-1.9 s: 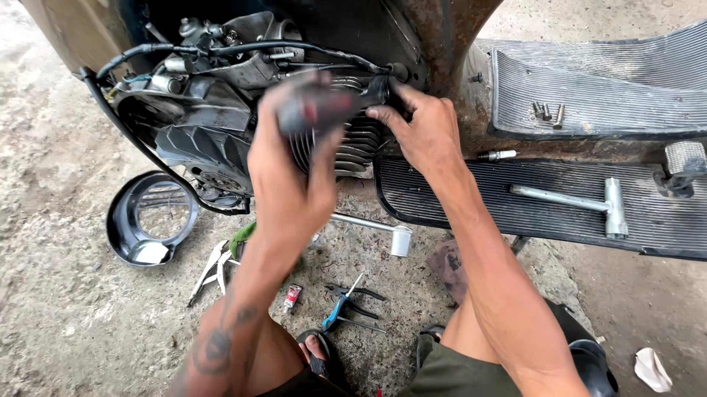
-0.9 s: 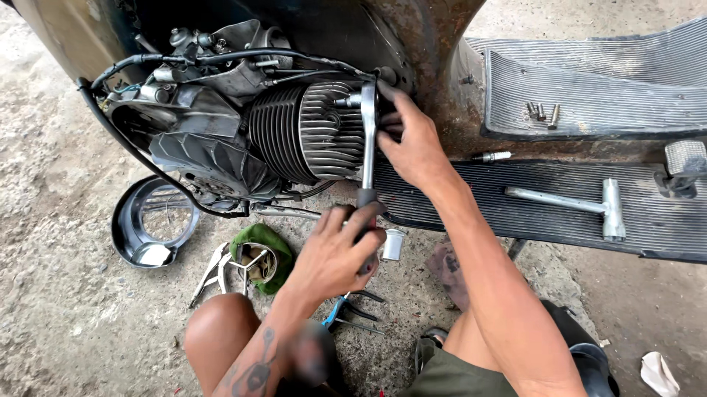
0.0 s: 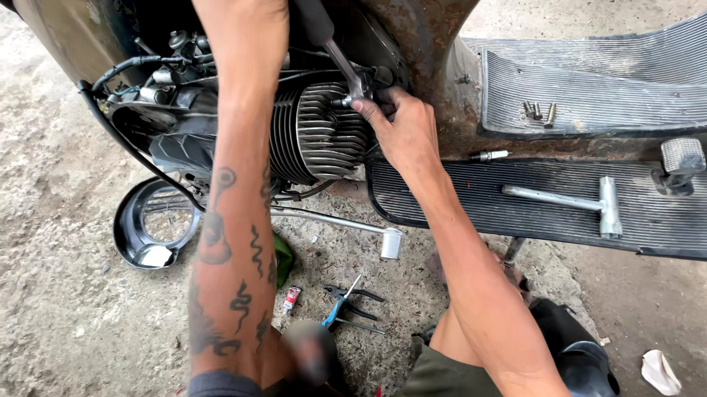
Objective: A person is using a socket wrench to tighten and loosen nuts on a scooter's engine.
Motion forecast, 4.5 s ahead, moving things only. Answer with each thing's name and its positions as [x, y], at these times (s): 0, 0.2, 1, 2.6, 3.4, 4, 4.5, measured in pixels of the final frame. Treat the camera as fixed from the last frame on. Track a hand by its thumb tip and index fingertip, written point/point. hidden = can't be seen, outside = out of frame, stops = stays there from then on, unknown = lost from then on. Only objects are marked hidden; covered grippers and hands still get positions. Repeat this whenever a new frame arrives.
ratchet socket wrench with black and red grip: [327, 42] [320, 74] [336, 161] [322, 54] [349, 155] [328, 135] [337, 155]
left hand: [320, 29]/[317, 58] [313, 67]/[318, 92] [320, 185]/[337, 183] unknown
right hand: [357, 104]/[374, 101] [355, 112]/[368, 93] [356, 128]/[371, 87] [356, 99]/[375, 110] [367, 120]/[380, 98] [359, 124]/[371, 109] [361, 128]/[374, 108]

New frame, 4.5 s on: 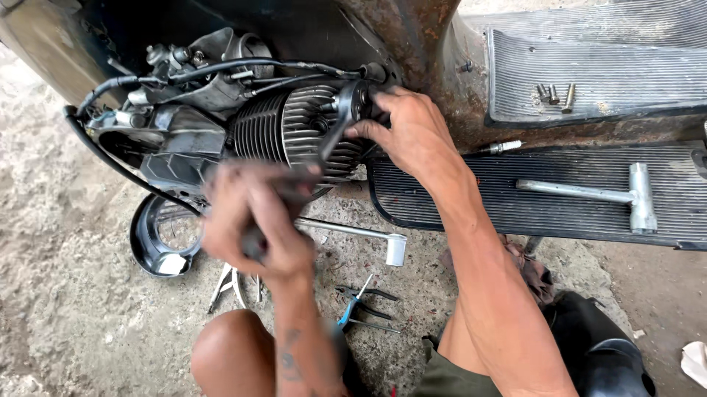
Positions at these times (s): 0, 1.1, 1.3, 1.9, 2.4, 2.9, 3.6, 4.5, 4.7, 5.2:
ratchet socket wrench with black and red grip: [316, 168] [293, 67] [304, 170] [308, 166] [303, 142] [299, 53] [295, 67] [299, 137] [319, 176] [343, 196]
left hand: [263, 180]/[298, 184] [234, 148]/[283, 164] [261, 178]/[300, 194] [213, 173]/[268, 172] [204, 119]/[252, 142] [212, 57]/[258, 104] outside [194, 191]/[236, 179] [264, 264]/[284, 244] [340, 264]/[337, 265]
right hand: [346, 132]/[362, 108] [338, 111]/[371, 129] [338, 134]/[360, 117] [339, 131]/[359, 107] [337, 121]/[353, 112] [338, 103]/[365, 130] [336, 106]/[375, 116] [339, 120]/[364, 112] [345, 132]/[364, 80] [349, 125]/[364, 130]

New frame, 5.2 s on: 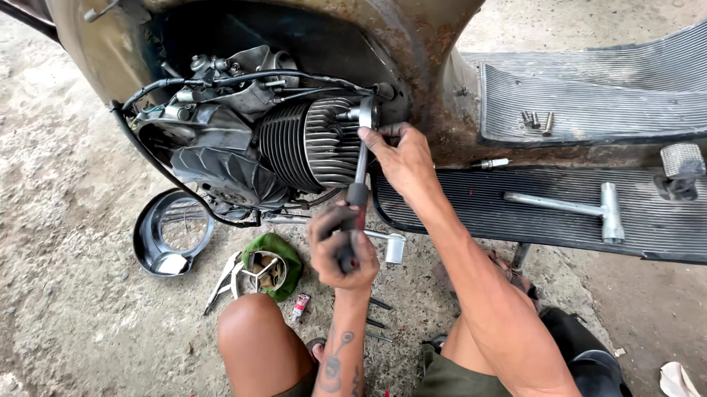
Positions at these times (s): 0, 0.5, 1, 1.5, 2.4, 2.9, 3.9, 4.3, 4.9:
ratchet socket wrench with black and red grip: [359, 185] [353, 187] [370, 193] [328, 150] [355, 186] [349, 219] [318, 255] [323, 259] [322, 263]
left hand: [360, 230]/[355, 235] [351, 230]/[348, 236] [381, 240]/[375, 241] [275, 145]/[263, 146] [356, 245]/[349, 230] [366, 255]/[347, 263] [312, 300]/[290, 305] [315, 301]/[294, 302] [318, 297]/[301, 303]
right hand: [365, 129]/[377, 137] [379, 127]/[374, 125] [366, 135]/[372, 145] [375, 108]/[372, 124] [362, 102]/[375, 131] [381, 113]/[371, 127] [341, 118]/[348, 115] [339, 114]/[352, 115] [341, 126]/[344, 116]

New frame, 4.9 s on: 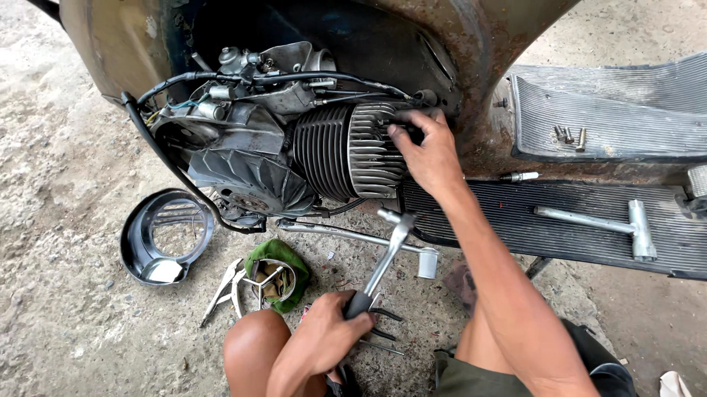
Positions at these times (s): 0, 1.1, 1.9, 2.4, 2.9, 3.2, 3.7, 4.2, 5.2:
ratchet socket wrench with black and red grip: [372, 280] [412, 178] [423, 203] [403, 240] [408, 278] [405, 280] [399, 280] [403, 284] [369, 314]
left hand: [369, 319]/[352, 326] [436, 259]/[412, 178] [445, 261]/[406, 251] [407, 289]/[398, 286] [397, 337]/[388, 328] [397, 338]/[388, 329] [395, 334]/[383, 326] [394, 344]/[383, 334] [353, 355]/[342, 350]
right hand: [394, 130]/[395, 119] [431, 113]/[428, 124] [422, 134]/[449, 117] [421, 118]/[408, 108] [387, 122]/[407, 125] [389, 121]/[403, 116] [394, 124]/[404, 117] [389, 120]/[397, 120] [393, 128]/[399, 123]

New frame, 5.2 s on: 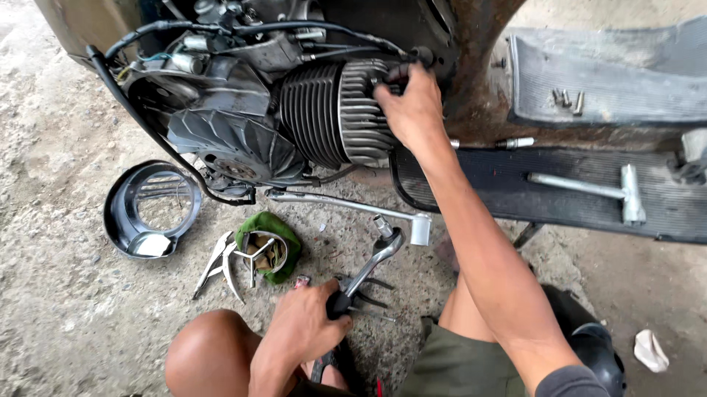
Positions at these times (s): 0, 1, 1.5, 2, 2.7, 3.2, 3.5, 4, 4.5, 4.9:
ratchet socket wrench with black and red grip: [358, 280] [389, 229] [405, 205] [397, 204] [397, 204] [396, 207] [387, 215] [393, 208] stops
left hand: [342, 321]/[330, 315] [378, 273]/[360, 273] [407, 242]/[396, 243] [402, 237]/[385, 234] [404, 234]/[385, 233] [407, 233]/[385, 237] [399, 234]/[380, 247] stops

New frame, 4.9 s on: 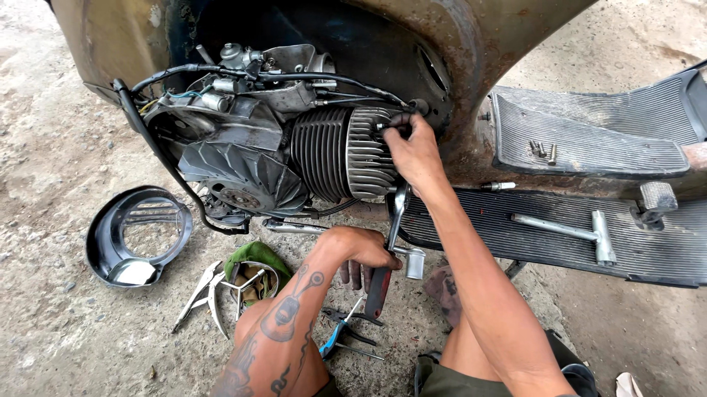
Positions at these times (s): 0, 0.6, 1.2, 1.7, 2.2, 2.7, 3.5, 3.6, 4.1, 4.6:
left hand: [400, 274]/[381, 282] [401, 270]/[380, 280] [401, 263]/[381, 274] [398, 249]/[381, 262] [395, 264]/[377, 274] [395, 265]/[376, 272] [388, 257]/[375, 266] [387, 249]/[376, 262] [393, 262]/[380, 272] [397, 263]/[379, 272]

